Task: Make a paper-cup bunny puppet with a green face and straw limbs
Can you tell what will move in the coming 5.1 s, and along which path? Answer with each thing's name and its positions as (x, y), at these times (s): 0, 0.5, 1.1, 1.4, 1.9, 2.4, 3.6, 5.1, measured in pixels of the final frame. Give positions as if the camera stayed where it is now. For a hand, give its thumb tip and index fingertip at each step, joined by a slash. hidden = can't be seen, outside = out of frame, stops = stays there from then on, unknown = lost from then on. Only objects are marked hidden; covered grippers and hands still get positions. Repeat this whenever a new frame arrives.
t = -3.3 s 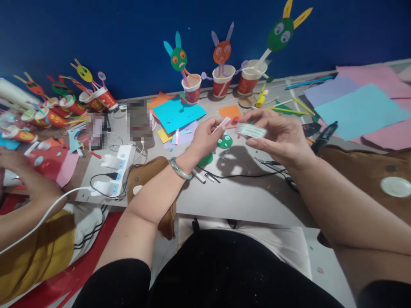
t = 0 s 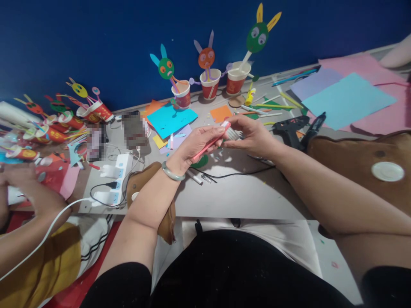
bundle of pink and white straws: (211, 143) (204, 141) (198, 138) (198, 140) (202, 146) (203, 145) (206, 148) (209, 152)
roll of clear tape: (233, 134) (231, 133) (222, 126) (223, 133) (230, 150) (228, 140) (232, 151) (232, 161)
small dark thread snips: hidden hidden (248, 138) (256, 133) (252, 124) (243, 122) (245, 125) hidden
left hand: (227, 125)/(224, 138) (225, 117)/(217, 133) (218, 114)/(209, 128) (218, 115)/(209, 132) (226, 128)/(215, 143) (223, 125)/(218, 136) (227, 132)/(219, 144) (235, 139)/(222, 153)
right hand: (218, 146)/(219, 129) (221, 148)/(218, 128) (249, 141)/(263, 134) (254, 141)/(260, 137) (245, 130)/(249, 136) (239, 122)/(239, 131) (231, 142)/(232, 137) (228, 146)/(242, 149)

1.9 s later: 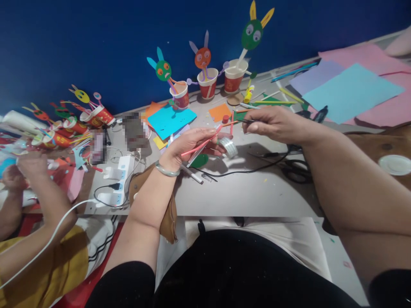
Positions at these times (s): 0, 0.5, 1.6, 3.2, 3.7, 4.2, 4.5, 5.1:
bundle of pink and white straws: (200, 145) (201, 144) (205, 147) (207, 152) (207, 152) (206, 151) (206, 151) (202, 150)
roll of clear tape: (228, 148) (226, 139) (231, 149) (231, 159) (232, 160) stops
small dark thread snips: (247, 121) (237, 120) (241, 123) hidden hidden hidden hidden (245, 142)
left hand: (224, 126)/(212, 142) (220, 124)/(215, 135) (225, 130)/(217, 143) (233, 137)/(220, 151) unknown
right hand: (241, 127)/(247, 134) (234, 120)/(237, 129) (228, 141)/(230, 135) (226, 144)/(241, 146) (226, 147)/(246, 145) (226, 148)/(243, 148) (230, 146)/(242, 145) (232, 158)/(232, 149)

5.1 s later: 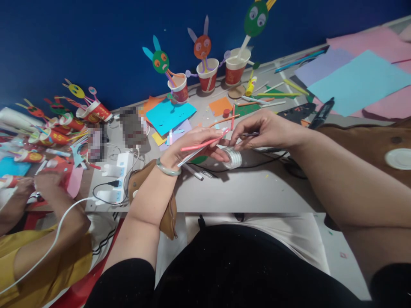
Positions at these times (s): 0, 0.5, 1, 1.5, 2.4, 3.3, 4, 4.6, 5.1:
bundle of pink and white straws: (202, 145) (202, 142) (200, 139) (201, 148) (200, 135) (219, 136) (224, 134) (223, 137) (229, 132)
roll of clear tape: (233, 158) (233, 153) (231, 150) (228, 168) (230, 140) hidden (268, 105) stops
small dark thread snips: (247, 137) (244, 130) (241, 130) (242, 146) (245, 132) (245, 111) (245, 106) (238, 113) (244, 108)
left hand: (235, 125)/(212, 144) (231, 123)/(212, 140) (223, 120)/(210, 138) (227, 127)/(210, 147) (215, 105)/(210, 127) (228, 118)/(228, 130) (239, 126)/(238, 130) (240, 134)/(232, 141) (241, 142)/(233, 144)
right hand: (233, 154)/(233, 144) (225, 143)/(235, 140) (223, 135)/(228, 137) (229, 156)/(227, 156) (223, 134)/(231, 132) (221, 122)/(228, 121) (222, 119)/(229, 122) (219, 123)/(231, 123) (222, 117)/(232, 119)

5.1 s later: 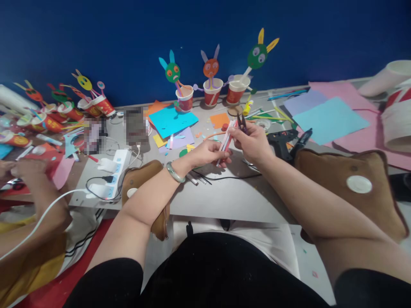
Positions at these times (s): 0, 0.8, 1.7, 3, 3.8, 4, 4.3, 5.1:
bundle of pink and white straws: (226, 143) (211, 127) (188, 116) (182, 122) (181, 128) (183, 128) (186, 126) (190, 128)
small dark thread snips: (242, 124) (239, 122) (233, 151) stops
left hand: (236, 154)/(229, 155) (221, 137)/(220, 140) (208, 124)/(206, 126) (192, 120)/(188, 125) (195, 124)/(192, 124) (195, 122)/(194, 123) (192, 118)/(203, 125) (227, 143)/(223, 139)
right hand: (222, 129)/(230, 132) (225, 124)/(233, 131) (357, 142)/(354, 145) unknown

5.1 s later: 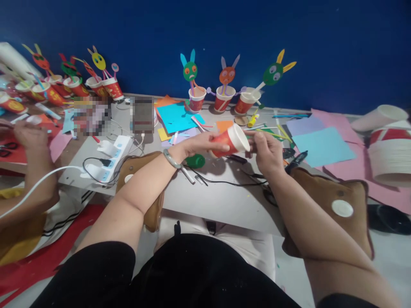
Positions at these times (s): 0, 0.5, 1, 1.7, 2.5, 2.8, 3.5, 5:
bundle of pink and white straws: (200, 127) (197, 121) (198, 120) (202, 121) (203, 122) (203, 122) (200, 118) (205, 120)
small dark thread snips: (236, 158) (234, 157) (241, 154) (256, 150) (251, 149) (252, 152) (242, 148) (237, 146)
red paper cup: (230, 141) (214, 119) (214, 119) (230, 134) (232, 134) (236, 136) (218, 126) (223, 133)
left hand: (232, 148)/(228, 143) (212, 105)/(218, 119) (217, 110)/(219, 123) (235, 147)/(228, 123) (240, 149)/(230, 126) (239, 154)/(230, 125) (222, 114)/(227, 128) (227, 122)/(231, 137)
right hand: (249, 133)/(241, 139) (234, 159)/(234, 157) unknown

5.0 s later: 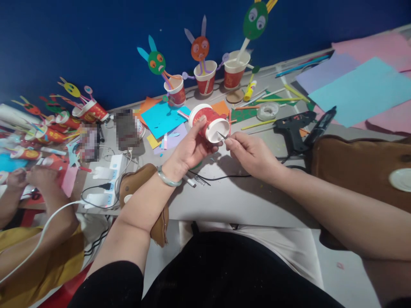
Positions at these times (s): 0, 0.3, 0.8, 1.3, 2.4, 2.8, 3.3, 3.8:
small dark thread snips: (224, 138) (224, 138) (225, 137) (269, 128) (277, 97) (234, 123) (224, 138) (224, 136)
red paper cup: (209, 123) (209, 124) (193, 118) (204, 122) (241, 148) (201, 115) (208, 120) (209, 120)
left hand: (207, 111)/(221, 124) (208, 111)/(221, 124) (186, 102)/(204, 113) (201, 108)/(217, 117) (237, 151)/(221, 123) (199, 107)/(204, 106) (204, 107)/(210, 112) (210, 110)/(213, 119)
right hand: (222, 139)/(229, 151) (220, 138)/(229, 150) (226, 139)/(230, 150) (271, 98)/(270, 129) (282, 82)/(267, 106) (237, 125)/(240, 134) (219, 141)/(231, 151) (220, 138)/(231, 150)

